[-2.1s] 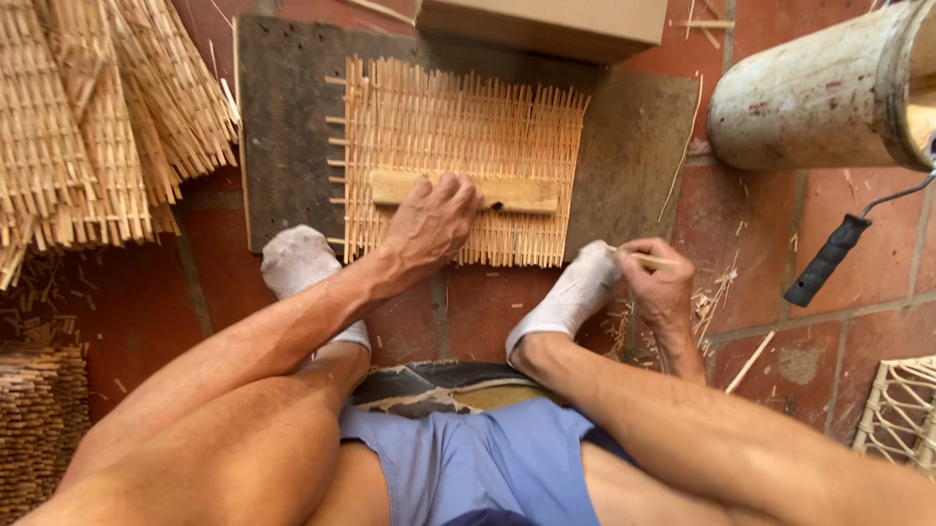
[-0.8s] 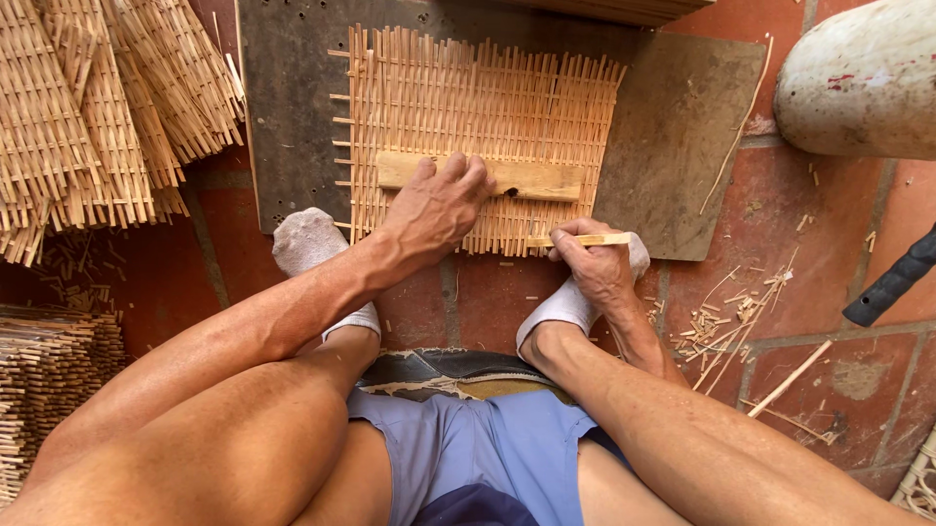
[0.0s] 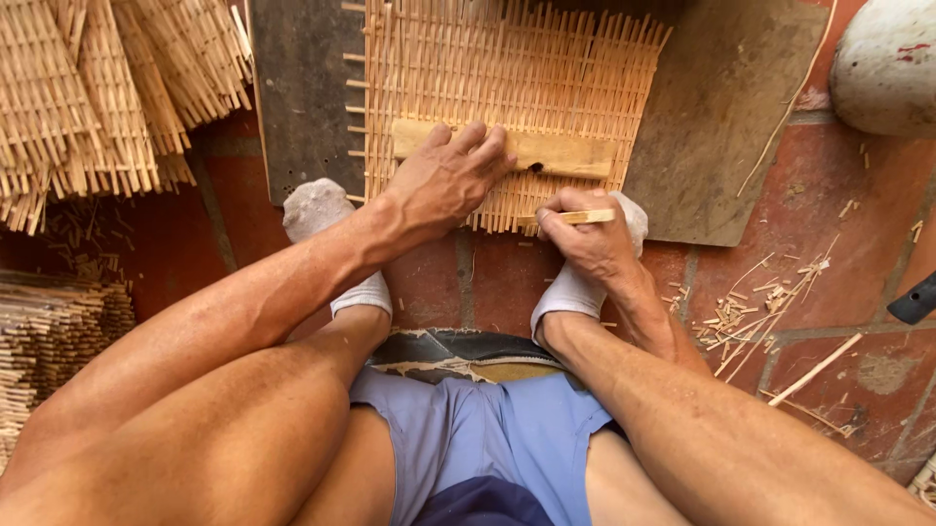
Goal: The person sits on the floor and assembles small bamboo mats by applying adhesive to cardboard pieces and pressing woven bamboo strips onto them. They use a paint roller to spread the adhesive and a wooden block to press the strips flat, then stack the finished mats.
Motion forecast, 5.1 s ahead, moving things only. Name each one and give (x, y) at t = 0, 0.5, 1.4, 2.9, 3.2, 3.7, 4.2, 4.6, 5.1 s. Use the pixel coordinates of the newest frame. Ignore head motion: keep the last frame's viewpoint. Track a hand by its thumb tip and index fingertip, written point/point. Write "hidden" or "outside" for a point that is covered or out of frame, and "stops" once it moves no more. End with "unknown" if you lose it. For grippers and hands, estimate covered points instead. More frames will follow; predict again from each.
small bamboo-handled tool: (573, 218) (577, 208) (560, 206) (510, 208) (507, 214) (511, 208) (493, 209) (488, 202) (484, 203)
left hand: (468, 180)/(513, 149) (473, 179)/(513, 148) (489, 154)/(485, 151) (511, 157)/(480, 160) (502, 162)/(474, 167) (510, 152)/(482, 157) (503, 163)/(492, 164) (500, 162)/(498, 152) (501, 152)/(498, 146)
right hand: (544, 214)/(542, 221) (546, 200)/(543, 207) (525, 199)/(525, 206) (475, 206)/(485, 208) (473, 214)/(476, 212) (472, 202)/(483, 206) (452, 207)/(455, 208) (450, 202)/(452, 196) (444, 200)/(445, 198)

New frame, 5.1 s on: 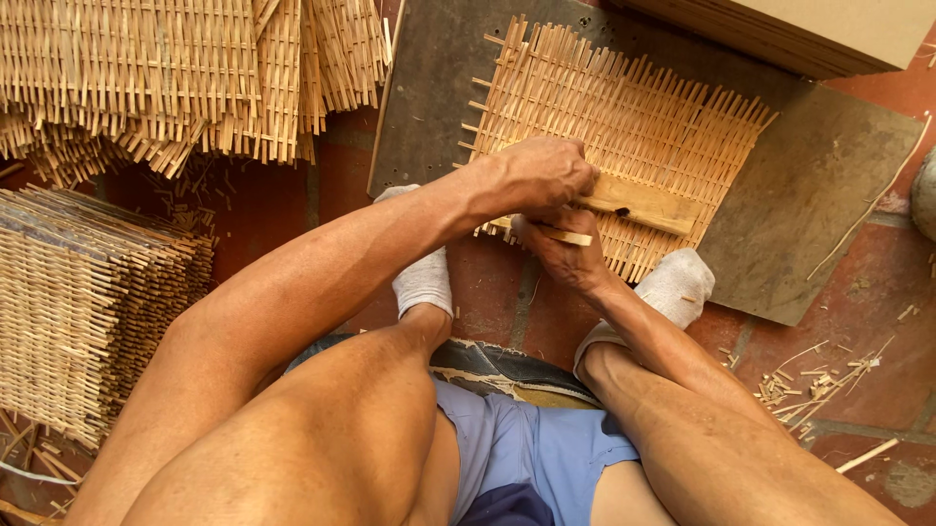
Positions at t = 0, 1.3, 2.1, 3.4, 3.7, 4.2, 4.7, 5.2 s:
small bamboo-handled tool: (556, 234) (586, 225) (626, 256) (639, 264) (639, 262) (628, 264) (629, 259) (661, 278)
left hand: (578, 190)/(574, 184) (567, 189)/(571, 188) (561, 199)/(572, 188) (562, 214)/(584, 193) (561, 212)/(586, 193) (561, 210)/(586, 194) (563, 211)/(587, 193) (577, 228)/(598, 188)
right hand: (518, 224)/(519, 221) (549, 226)/(545, 220) (600, 246)/(597, 247) (613, 252)/(610, 258) (615, 250)/(610, 257) (600, 255)/(604, 258) (602, 249)/(604, 251) (632, 269)/(635, 269)

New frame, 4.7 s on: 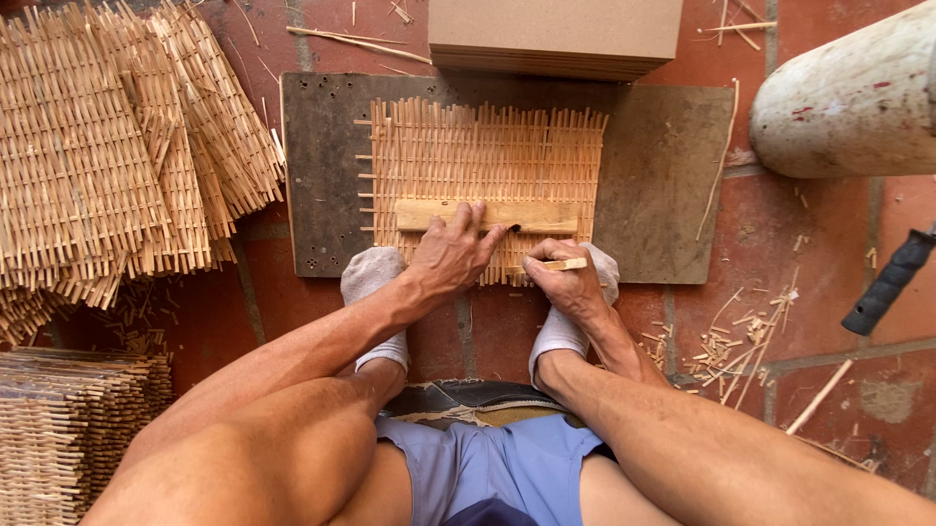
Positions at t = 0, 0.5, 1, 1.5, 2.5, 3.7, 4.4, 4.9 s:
wooden block: (490, 215) (490, 215) (491, 214) (492, 217) (276, 250) stops
small bamboo-handled tool: (553, 266) (586, 274) (576, 268) (695, 336) (666, 336) stops
paint roller with black handle: (916, 248) (916, 248) (916, 248) (916, 248) outside outside outside outside
left hand: (484, 241)/(502, 219) (499, 252)/(507, 213) (489, 244)/(503, 218) (477, 211)/(473, 186) (346, 278)/(323, 256) (348, 268)/(341, 254) (344, 260)/(335, 246) (350, 264)/(347, 253)
right hand: (524, 264)/(529, 265) (557, 274)/(561, 273) (550, 262)/(554, 268) (776, 337)/(758, 340) (883, 277)/(928, 289) outside outside outside

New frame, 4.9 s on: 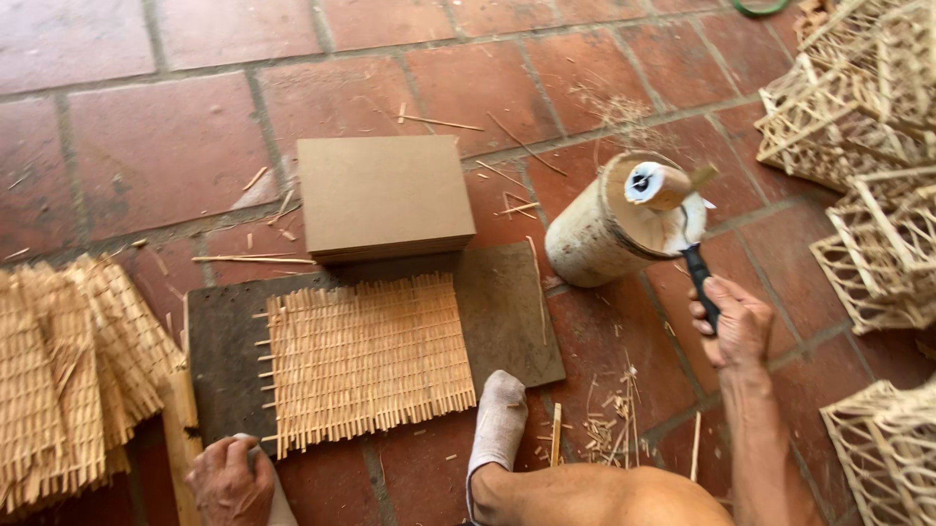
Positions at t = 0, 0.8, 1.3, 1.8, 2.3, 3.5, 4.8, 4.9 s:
paint roller with black handle: (690, 251) (443, 167) (519, 177) (508, 197) (387, 165) (491, 144) (481, 152) (526, 157)
left hand: (257, 453)/(254, 442) (287, 459)/(282, 447) (288, 466)/(283, 454) (281, 467)/(279, 454) (282, 475)/(279, 462) (290, 473)/(288, 463) (284, 469)/(283, 459) (286, 466)/(284, 457)
right hand: (713, 279)/(703, 275) (480, 171)/(483, 165) (547, 186)/(554, 177) (533, 208)/(532, 205) (410, 177)/(414, 164) (510, 155)/(518, 145) (507, 170)/(510, 157) (547, 168)/(550, 155)

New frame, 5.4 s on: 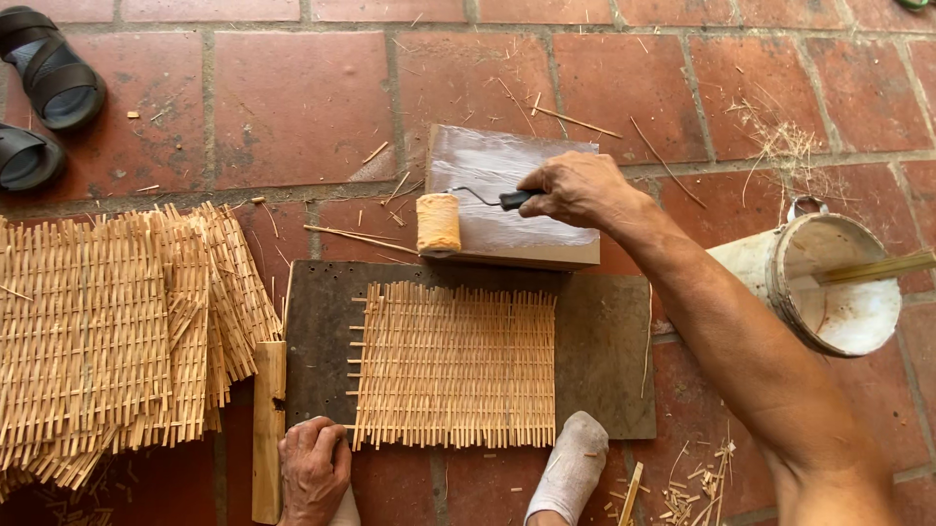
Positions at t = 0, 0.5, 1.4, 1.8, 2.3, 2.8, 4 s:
paint roller with black handle: (507, 200) (685, 200) (597, 213) (562, 225) (511, 275) (479, 304) (707, 218)
left hand: (342, 440)/(341, 431) (343, 438)/(344, 431) (342, 437)/(343, 428) (347, 436)/(348, 429) (351, 434)/(352, 428) (354, 426)/(356, 427) (354, 427)/(353, 423)
right hand: (529, 219)/(528, 194) (698, 217)/(696, 206) (587, 232)/(589, 246) (553, 244)/(558, 246) (502, 302)/(508, 300) (468, 330)/(478, 323) (713, 230)/(727, 214)

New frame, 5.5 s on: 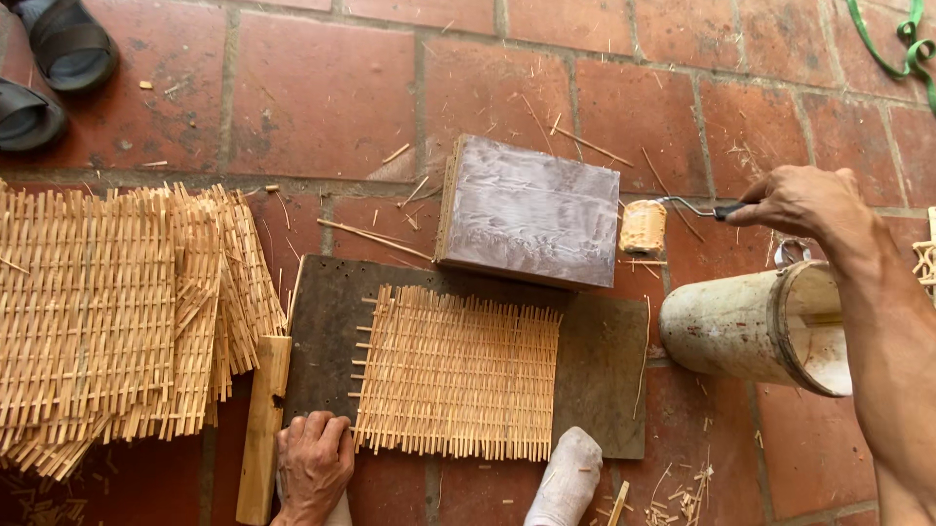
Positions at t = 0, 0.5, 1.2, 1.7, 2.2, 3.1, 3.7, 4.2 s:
woven bamboo mat: (458, 373) (458, 373) (458, 373) (458, 373) (458, 373) (454, 367) (465, 374) (509, 323)
paint roller with black handle: (721, 213) (626, 233) (654, 263) (859, 407) (783, 433) stops
left hand: (345, 431)/(344, 424) (343, 430)/(342, 422) (336, 431)/(336, 423) (325, 418)/(325, 409) (321, 411)/(325, 402) (347, 364)/(340, 350) (332, 358)/(339, 347) (349, 298)/(360, 285)
right hand: (720, 224)/(740, 215) (633, 246)/(642, 234) (653, 277)/(664, 264) (822, 431)/(851, 414) (759, 503)/(781, 488) (543, 379)/(552, 369) (565, 405)/(561, 391) (638, 347)/(642, 321)

